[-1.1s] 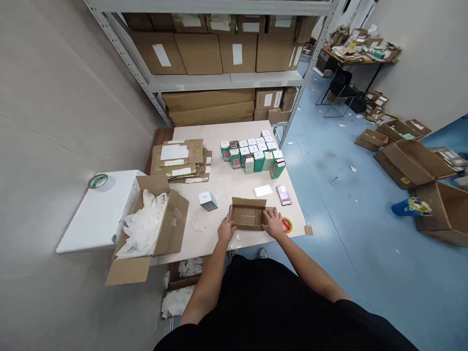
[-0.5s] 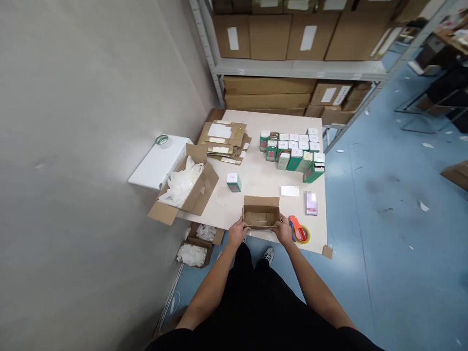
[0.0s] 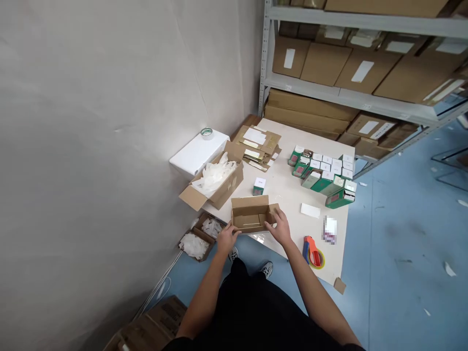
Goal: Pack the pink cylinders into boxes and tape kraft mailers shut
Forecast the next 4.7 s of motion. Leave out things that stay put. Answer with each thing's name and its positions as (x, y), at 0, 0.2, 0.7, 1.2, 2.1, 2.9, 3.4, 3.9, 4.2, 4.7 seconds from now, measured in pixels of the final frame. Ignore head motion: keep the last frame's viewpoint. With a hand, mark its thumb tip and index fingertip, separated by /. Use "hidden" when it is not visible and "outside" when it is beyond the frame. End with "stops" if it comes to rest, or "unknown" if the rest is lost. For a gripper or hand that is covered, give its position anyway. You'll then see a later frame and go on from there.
small kraft mailer box: (251, 215) (234, 212) (225, 212) (226, 215) (241, 212) (290, 215) (283, 210) (278, 209) stops
green and white product carton: (259, 186) (259, 186) (259, 186) (259, 186) (259, 186) (259, 186) (259, 186) (249, 183) (250, 181) (270, 192)
white padding scrap: hidden (216, 173) (216, 173) (219, 164) (239, 191) (287, 216) (270, 204) stops
left hand: (238, 231)/(238, 231) (226, 230)/(225, 230) (213, 230)/(213, 228) (213, 233)/(212, 231) (229, 229)/(230, 228) (271, 220)/(273, 218) (258, 201)/(263, 197) (248, 181)/(245, 175) (243, 177)/(240, 171) (256, 184)/(258, 178)
right hand: (266, 222)/(269, 213) (248, 207)/(249, 197) (214, 180)/(211, 168) (215, 172)/(211, 171) (249, 197)/(245, 194) (303, 220)/(308, 209) (271, 193)/(273, 190) (251, 181)/(249, 180) (250, 182)/(255, 183) (278, 196)/(282, 194)

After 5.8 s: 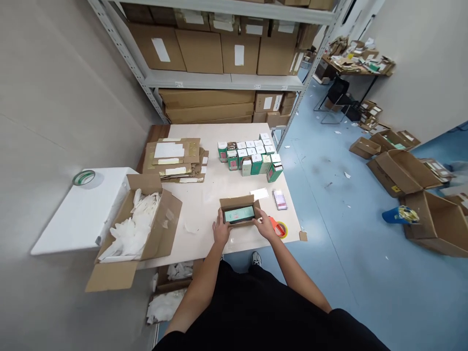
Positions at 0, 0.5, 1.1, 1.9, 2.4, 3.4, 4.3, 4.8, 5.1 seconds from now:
small kraft mailer box: (239, 213) (234, 232) (183, 244) (183, 242) (192, 227) (232, 223) stops
green and white product carton: (239, 214) (235, 235) (179, 250) (168, 248) (180, 231) (230, 222) stops
white padding scrap: hidden hidden (135, 212) (137, 208) (155, 203) (237, 221) stops
left hand: (231, 227)/(230, 228) (232, 248)/(231, 249) (194, 257)/(195, 257) (182, 262)/(183, 262) (188, 245)/(188, 246) (223, 235)/(206, 223) (220, 222)/(217, 211) (217, 237)/(219, 220) (218, 244)/(220, 222)
right hand: (254, 220)/(254, 208) (242, 228)/(237, 217) (173, 233)/(165, 225) (144, 203)/(148, 204) (172, 202)/(169, 203) (250, 220)/(247, 214) (246, 226)/(246, 211) (246, 238)/(241, 222) (252, 242)/(243, 223)

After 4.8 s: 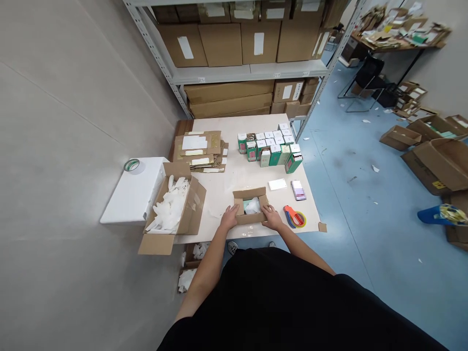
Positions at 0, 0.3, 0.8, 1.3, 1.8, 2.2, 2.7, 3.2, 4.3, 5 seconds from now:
orange and blue tape dispenser: (295, 216) (295, 216) (295, 216) (295, 216) (295, 216) (295, 216) (294, 212) (293, 214) (258, 200) (255, 206)
left hand: (237, 220)/(240, 205) (238, 226)/(240, 207) (242, 228)/(241, 212) (236, 215)/(230, 209) (241, 206)/(246, 193) (246, 226)/(246, 209) (245, 223)/(242, 205) (245, 224)/(242, 207) (239, 203)/(244, 197) (244, 206)/(249, 204)
right hand: (264, 223)/(260, 208) (270, 226)/(262, 209) (268, 223)/(263, 211) (265, 208)/(272, 201) (265, 210)/(274, 204) (265, 210)/(270, 202) (292, 216)/(291, 212) (288, 222)/(290, 213) (256, 208)/(257, 207) (255, 216)/(255, 213)

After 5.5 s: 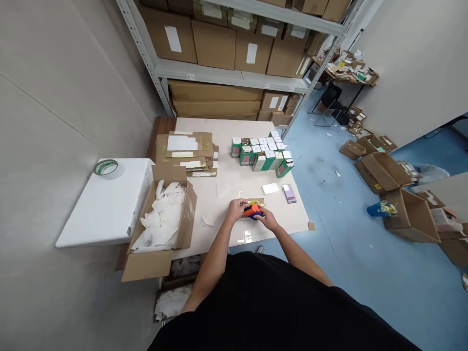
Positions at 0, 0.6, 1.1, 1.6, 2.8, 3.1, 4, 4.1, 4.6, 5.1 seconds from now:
small kraft mailer box: (249, 208) (247, 209) (247, 209) (248, 209) (263, 208) (262, 207) (238, 208) (237, 207) (248, 206) (261, 204)
orange and blue tape dispenser: (254, 210) (258, 207) (253, 207) (253, 207) (287, 204) (292, 205) (241, 202) (237, 202) (249, 201) (270, 199)
left hand: (247, 204)/(249, 205) (224, 202)/(226, 201) (224, 208)/(225, 207) (234, 209)/(233, 209) (249, 204)/(246, 204) (248, 203)/(246, 204) (225, 196)/(228, 199) (225, 196)/(228, 198) (236, 196)/(237, 197) (250, 197)/(248, 196)
right hand: (254, 215)/(257, 214) (258, 207)/(261, 206) (253, 207)/(258, 207) (252, 207)/(259, 206) (287, 204)/(292, 204) (292, 205)/(296, 205) (242, 201)/(249, 202) (237, 201)/(245, 201) (246, 201)/(256, 197) (268, 200)/(275, 198)

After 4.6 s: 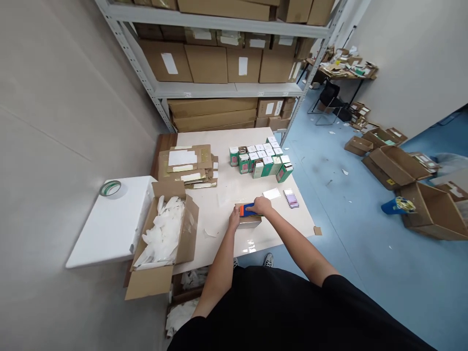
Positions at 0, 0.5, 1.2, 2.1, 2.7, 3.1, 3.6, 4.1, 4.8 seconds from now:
small kraft mailer box: (248, 214) (260, 212) (256, 213) (241, 217) (259, 212) (261, 212) (258, 212) (253, 212) (245, 212)
orange and blue tape dispenser: (248, 210) (268, 207) (278, 211) (240, 215) (261, 211) (290, 211) (288, 212) (246, 207) (256, 205)
left hand: (236, 205)/(237, 206) (249, 205)/(248, 204) (244, 205)/(246, 206) (227, 212)/(227, 212) (246, 209)/(244, 210) stops
right hand: (245, 210)/(255, 205) (266, 208)/(275, 205) (277, 210)/(286, 212) (238, 214)/(247, 210) (260, 212)/(267, 207) (289, 211)/(297, 211) (287, 211)/(295, 213) (246, 208)/(254, 206) (256, 205)/(264, 202)

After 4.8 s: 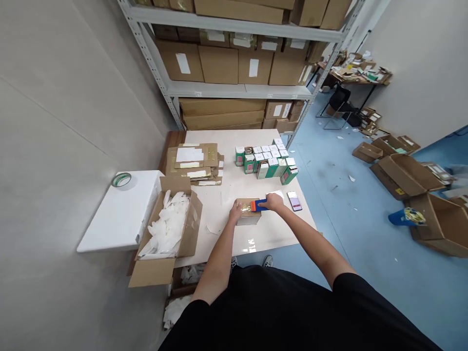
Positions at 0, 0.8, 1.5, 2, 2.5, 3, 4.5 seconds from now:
small kraft mailer box: (248, 212) (246, 210) (245, 207) (249, 211) (248, 200) stops
orange and blue tape dispenser: (260, 205) (270, 214) (285, 219) stops
white shipping label: (277, 194) (277, 194) (277, 194) (277, 194) (277, 194) (277, 194) (268, 189)
left hand: (241, 202)/(237, 200) (241, 201)/(239, 201) (241, 200)/(239, 201) (243, 205)/(237, 201) (246, 213)/(241, 200) (268, 197)/(267, 191) (261, 186)/(259, 190)
right hand: (259, 204)/(267, 202) (270, 212)/(274, 213) (253, 210)/(255, 203) (261, 203)/(258, 205) (261, 210)/(263, 200) (280, 200)/(278, 195) (274, 189)/(274, 191)

